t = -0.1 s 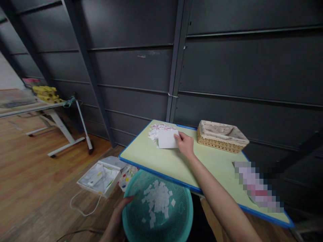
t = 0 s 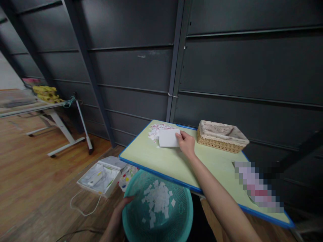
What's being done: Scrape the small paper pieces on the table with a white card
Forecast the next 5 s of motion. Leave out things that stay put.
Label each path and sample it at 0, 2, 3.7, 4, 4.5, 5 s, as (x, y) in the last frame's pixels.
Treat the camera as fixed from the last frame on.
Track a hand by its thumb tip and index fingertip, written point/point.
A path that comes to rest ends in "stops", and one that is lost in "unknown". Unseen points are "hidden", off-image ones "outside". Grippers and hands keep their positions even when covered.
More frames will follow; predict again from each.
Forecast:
white card: (169, 138) (173, 140) (175, 142) (168, 158) (165, 135) (170, 139)
right hand: (177, 134)/(176, 133) (180, 134)/(178, 137) (181, 136)/(183, 141) (171, 150)/(174, 152) (173, 134)/(171, 133) (177, 135)/(176, 135)

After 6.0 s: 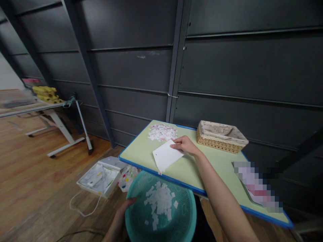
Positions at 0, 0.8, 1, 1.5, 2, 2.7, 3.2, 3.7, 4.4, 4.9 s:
white card: (167, 155) (169, 136) (169, 134) (163, 136) (167, 137) (166, 137) (169, 141) (164, 156) (168, 136) (166, 153)
right hand: (171, 147)/(174, 150) (176, 134)/(175, 134) (176, 134)/(174, 131) (169, 137)/(168, 135) (174, 135)/(172, 133) (173, 135)/(172, 134) (174, 137)/(175, 139) (169, 149)/(170, 151) (174, 135)/(173, 133) (169, 146)/(171, 148)

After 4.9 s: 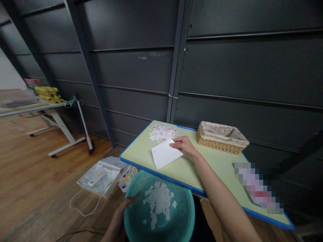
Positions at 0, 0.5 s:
white card: (166, 153) (174, 148)
right hand: (170, 146)/(172, 148) (178, 142)/(179, 143)

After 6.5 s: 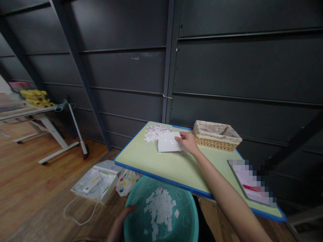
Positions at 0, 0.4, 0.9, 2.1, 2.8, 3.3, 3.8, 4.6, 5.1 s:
white card: (170, 142) (168, 152) (167, 160) (163, 138) (158, 134) (157, 134) (156, 135) (162, 136) (166, 136)
left hand: (139, 205)/(140, 209) (137, 204)/(134, 201) (137, 203)/(135, 201) (136, 203)/(135, 200) (134, 203)/(137, 205) (135, 204)/(140, 206) (137, 204)/(136, 204) (137, 204)/(140, 203) (137, 205)/(141, 207)
right hand: (176, 138)/(175, 140) (172, 146)/(180, 147) (171, 153)/(177, 152) (169, 137)/(169, 141) (164, 134)/(164, 139) (163, 134)/(162, 135) (163, 134)/(161, 134) (168, 133)/(167, 136) (172, 133)/(170, 133)

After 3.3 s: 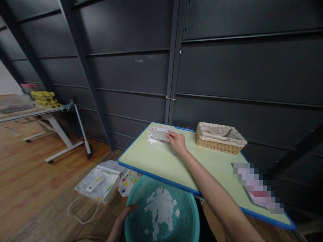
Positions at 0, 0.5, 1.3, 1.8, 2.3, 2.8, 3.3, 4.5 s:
white card: (160, 135) (160, 136) (165, 137) (169, 137) (169, 140) (170, 142) (168, 143) (170, 147)
right hand: (166, 135)/(165, 137) (166, 135)/(164, 135) (171, 135)/(170, 137) (175, 134)/(173, 135) (175, 136)/(174, 137) (174, 136)/(176, 140) (173, 137)/(177, 141) (174, 140)/(181, 142)

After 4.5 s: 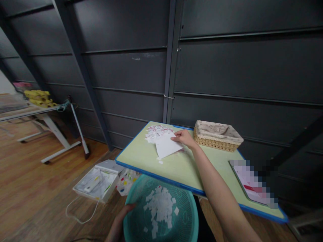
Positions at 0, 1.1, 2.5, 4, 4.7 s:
white card: (168, 145) (168, 144) (166, 139) (167, 141) (168, 144)
right hand: (172, 139)/(179, 141) (173, 138)/(178, 141) (171, 135)/(173, 136) (172, 136)/(174, 139) (172, 137)/(178, 140)

